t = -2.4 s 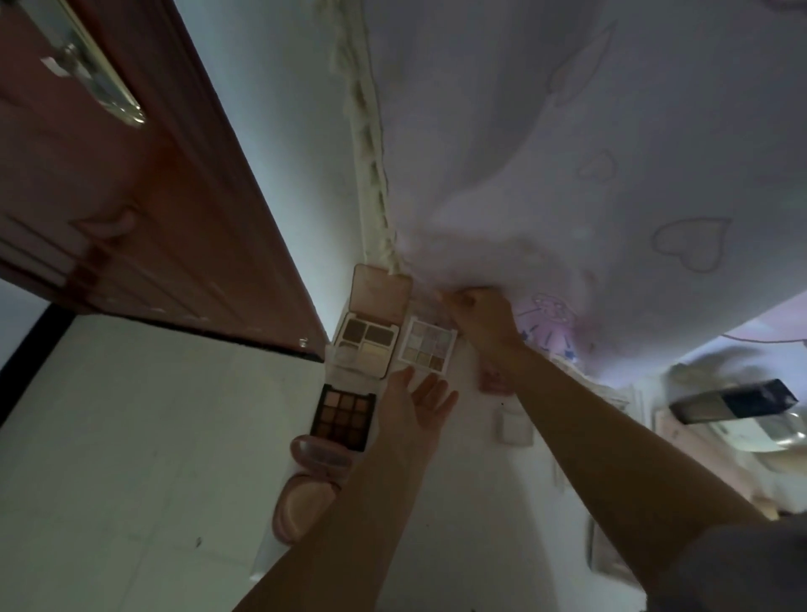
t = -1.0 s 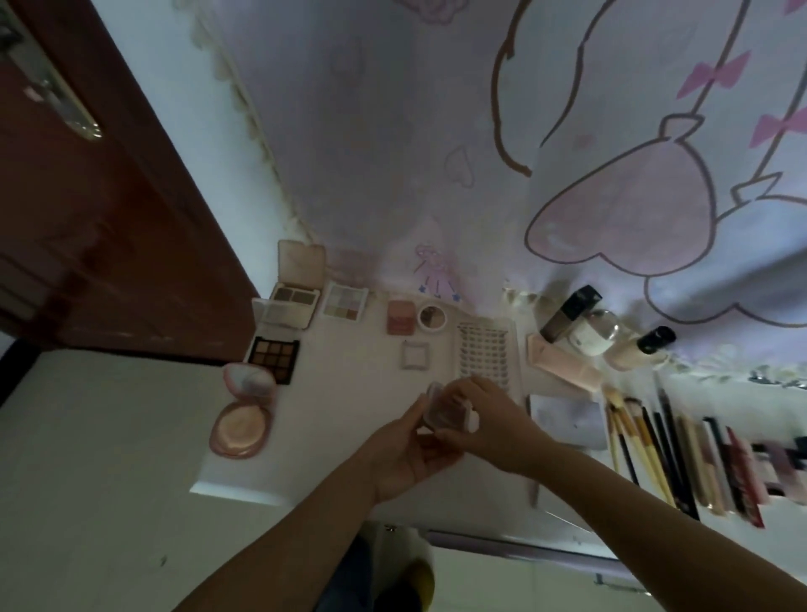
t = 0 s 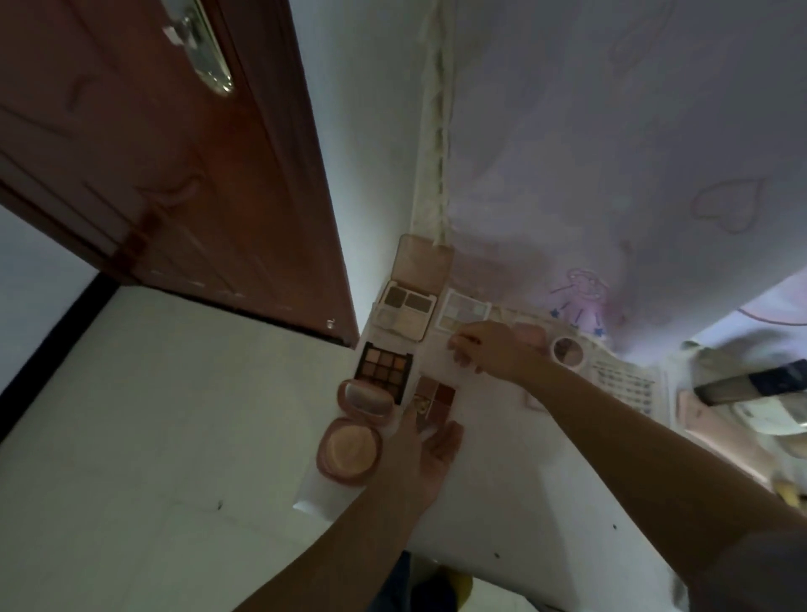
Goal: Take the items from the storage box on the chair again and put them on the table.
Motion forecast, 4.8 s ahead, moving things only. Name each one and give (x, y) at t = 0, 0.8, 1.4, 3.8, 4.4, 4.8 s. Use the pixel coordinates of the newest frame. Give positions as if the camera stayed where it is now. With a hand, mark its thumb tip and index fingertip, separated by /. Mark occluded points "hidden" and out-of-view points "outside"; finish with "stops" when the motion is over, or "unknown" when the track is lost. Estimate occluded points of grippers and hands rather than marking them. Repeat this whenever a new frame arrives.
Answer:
square silver mirrored compact: outside outside (732, 608) (405, 463) stops
small pink blush compact: (530, 336) (530, 336) (530, 336) (515, 346) (544, 360) (518, 347)
left hand: (427, 403)/(445, 413) (664, 567)/(672, 570) (700, 578)/outside (512, 371)/(527, 367) (534, 355)/(557, 355) (508, 352)/(525, 354)
right hand: (457, 337)/(451, 351) (755, 518)/(727, 514) outside/(696, 570) (513, 348)/(516, 323) (551, 366)/(547, 342) (542, 289)/(539, 310)

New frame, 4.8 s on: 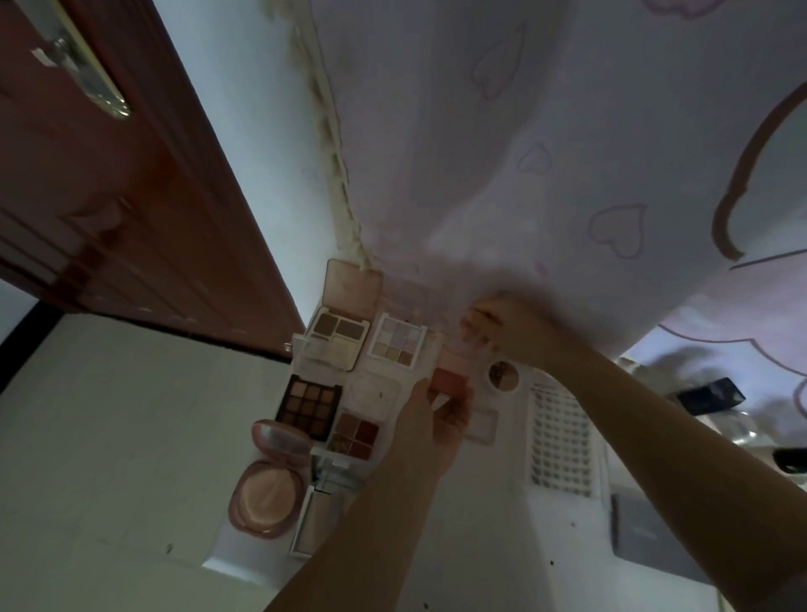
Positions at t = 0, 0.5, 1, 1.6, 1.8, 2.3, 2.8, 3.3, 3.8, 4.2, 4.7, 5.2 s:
small clear square highlighter case: (479, 424) (479, 424) (475, 425) (455, 461) (434, 444) (411, 435) stops
round three-shade concealer pot: (503, 376) (503, 376) (503, 376) (503, 376) (503, 376) (503, 376) (484, 405) (463, 436) (496, 463) (522, 507) (486, 447) (496, 380)
round clear printed pot lid: (503, 375) (503, 375) (503, 375) (503, 375) (503, 375) (503, 375) (484, 404) (463, 435) (500, 464) (536, 508) (547, 415) (516, 368)
left hand: (437, 380)/(454, 381) (432, 385)/(435, 382) (442, 427)/(452, 423) (438, 468)/(451, 469) (421, 459)/(430, 460) (412, 464)/(417, 448) (475, 415)/(489, 417) (432, 463)/(441, 459) (472, 451)/(505, 476) (518, 466)/(559, 523) (481, 430)/(493, 439) (507, 400)/(484, 370)
right hand: (470, 312)/(469, 334) (461, 315)/(459, 307) (471, 433)/(473, 408) (469, 413)/(461, 433) (459, 404)/(444, 411) (448, 389)/(443, 380) (491, 395)/(486, 358) (461, 453)/(458, 410) (470, 472)/(484, 452) (519, 529)/(506, 467) (521, 427)/(534, 386) (505, 380)/(521, 350)

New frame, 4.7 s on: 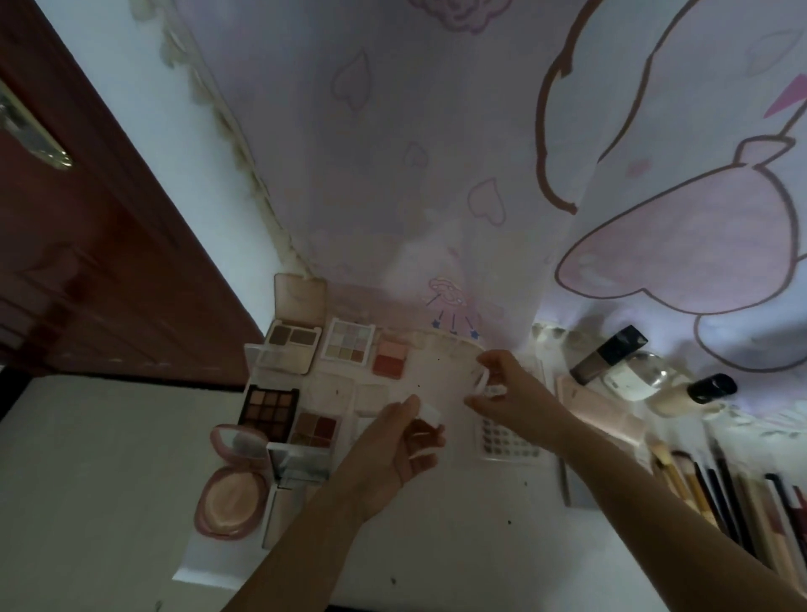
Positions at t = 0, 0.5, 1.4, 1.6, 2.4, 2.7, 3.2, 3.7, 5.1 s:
round three-shade concealer pot: (426, 416) (442, 362) (428, 353) stops
round clear printed pot lid: (483, 382) (462, 351) (460, 345) stops
clear false eyelash box: (508, 425) (508, 425) (523, 411) (543, 433) (485, 464) (472, 460) (497, 446) (499, 436) (497, 430)
grey rectangular powder compact: (586, 486) (586, 486) (586, 486) (586, 486) (586, 486) (586, 486) (586, 486) (586, 486) (510, 496)
left hand: (418, 400)/(434, 409) (453, 379)/(429, 355) (511, 420)/(481, 385) (566, 447)/(515, 398) (507, 491)/(500, 417) (482, 486)/(473, 414) (381, 444)/(383, 423) (394, 437)/(371, 396) (511, 488)/(518, 450)
right hand: (461, 397)/(471, 360) (454, 364)/(466, 335) (557, 412)/(549, 396) (544, 412)/(515, 405) (485, 442)/(465, 409) (471, 437)/(450, 408) (540, 433)/(525, 407) (543, 428)/(532, 405) (522, 524)/(524, 495)

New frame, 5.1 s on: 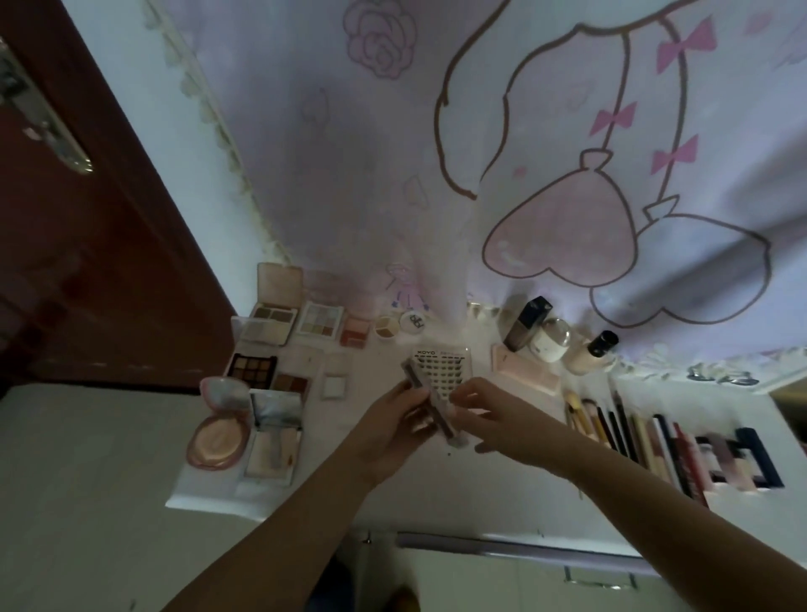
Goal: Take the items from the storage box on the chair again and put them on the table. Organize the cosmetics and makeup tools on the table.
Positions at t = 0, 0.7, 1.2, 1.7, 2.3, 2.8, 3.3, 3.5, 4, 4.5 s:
grey rectangular powder compact: (434, 401) (368, 445) (361, 456) (340, 451) stops
pale pink cosmetic tube: (525, 370) (525, 370) (525, 370) (525, 370) (525, 370) (534, 377) (583, 408) (555, 439) (497, 464) (459, 467)
pale pink tube cap: (550, 384) (550, 384) (550, 384) (550, 384) hidden hidden (602, 391) (572, 426) (523, 448) (517, 425)
left hand: (434, 395)/(445, 378) (368, 439)/(375, 411) (337, 503)/(348, 492) (329, 491)/(338, 493) (488, 426)/(495, 420) (516, 390)/(527, 363) (594, 425)/(590, 424) (568, 454)/(565, 455) (527, 478)/(517, 488) (484, 476)/(475, 478)
right hand: (438, 413)/(444, 401) (368, 450)/(378, 440) (381, 416)/(379, 424) (355, 408)/(354, 419) (545, 387)/(535, 384) (547, 388)/(546, 366) (596, 384)/(599, 397) (566, 409)/(577, 436) (521, 432)/(504, 439) (508, 438)/(491, 416)

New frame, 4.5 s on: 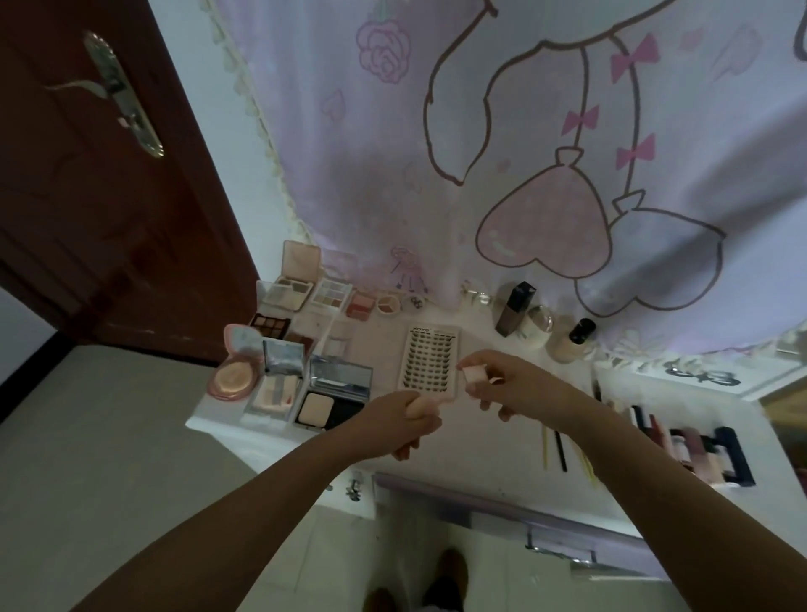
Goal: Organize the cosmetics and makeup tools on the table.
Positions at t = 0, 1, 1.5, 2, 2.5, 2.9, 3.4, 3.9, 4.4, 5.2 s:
pale pink cosmetic tube: (422, 406) (398, 425) (391, 405) (388, 413) (385, 422) stops
pale pink tube cap: (475, 375) (431, 423) (431, 403) (425, 408) (419, 413) stops
dark square foundation bottle: (509, 318) (509, 318) (509, 318) (512, 314) (490, 305) (465, 352) (430, 332) (454, 287) stops
black square bottle cap: (521, 295) (521, 295) (521, 295) (517, 298) (509, 287) (490, 344) (533, 344) (490, 312) (473, 308) (472, 306)
left hand: (441, 414)/(435, 418) (389, 477)/(387, 443) (403, 433)/(400, 420) (518, 312)/(514, 304) (511, 310)/(505, 306) (490, 377)/(486, 347) (444, 349)/(431, 343) (464, 297)/(456, 291) (461, 308)/(447, 287) (526, 336)/(507, 309)
right hand: (466, 385)/(454, 367) (429, 424)/(431, 410) (435, 388)/(438, 390) (512, 292)/(519, 271) (503, 276)/(507, 285) (467, 356)/(476, 355) (516, 347)/(523, 353) (483, 317)/(485, 307) (467, 311)/(472, 298) (522, 307)/(531, 318)

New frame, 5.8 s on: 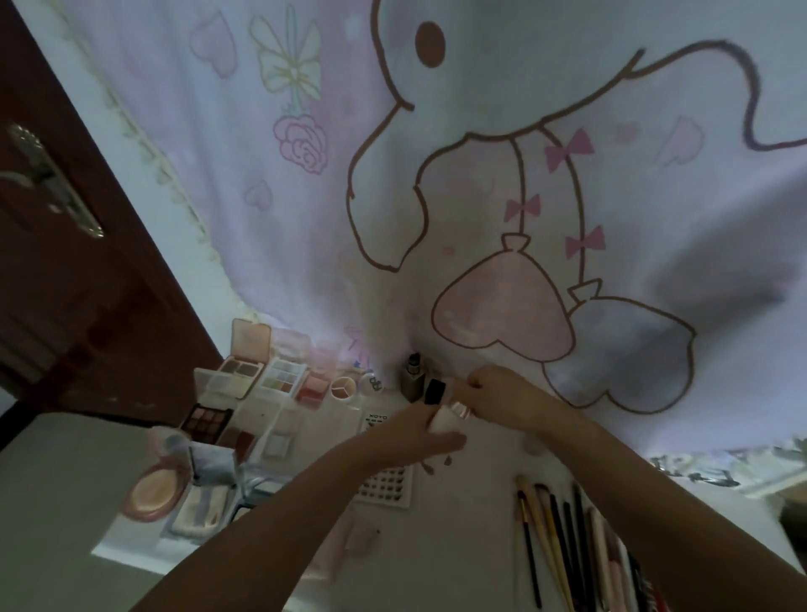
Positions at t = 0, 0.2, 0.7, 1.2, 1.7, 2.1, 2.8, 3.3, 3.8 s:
white rounded cosmetic bottle: (444, 421) (419, 443) (407, 474) (417, 444) (447, 407) (459, 394) (458, 395) hidden hidden
clear cap with silver rim: (459, 408) (446, 409) (450, 451) (492, 410) (473, 414) (478, 395) stops
beige foundation bottle with round black cap: (544, 424) (544, 424) (544, 424) (544, 424) (544, 424) (544, 424) (540, 420) (479, 399) (446, 392)
left hand: (465, 436)/(467, 428) (437, 431)/(454, 440) (428, 462)/(443, 460) (424, 437)/(427, 433) (451, 410)/(439, 402) (463, 402)/(443, 399) (548, 446)/(546, 451) (484, 415)/(466, 405) (458, 412)/(447, 397)
right hand: (448, 380)/(477, 406) (435, 392)/(439, 410) (431, 440)/(432, 443) (483, 407)/(477, 387) (470, 405)/(477, 413) (474, 394)/(480, 407) (540, 413)/(549, 421) (481, 355)/(499, 389) (461, 346)/(477, 383)

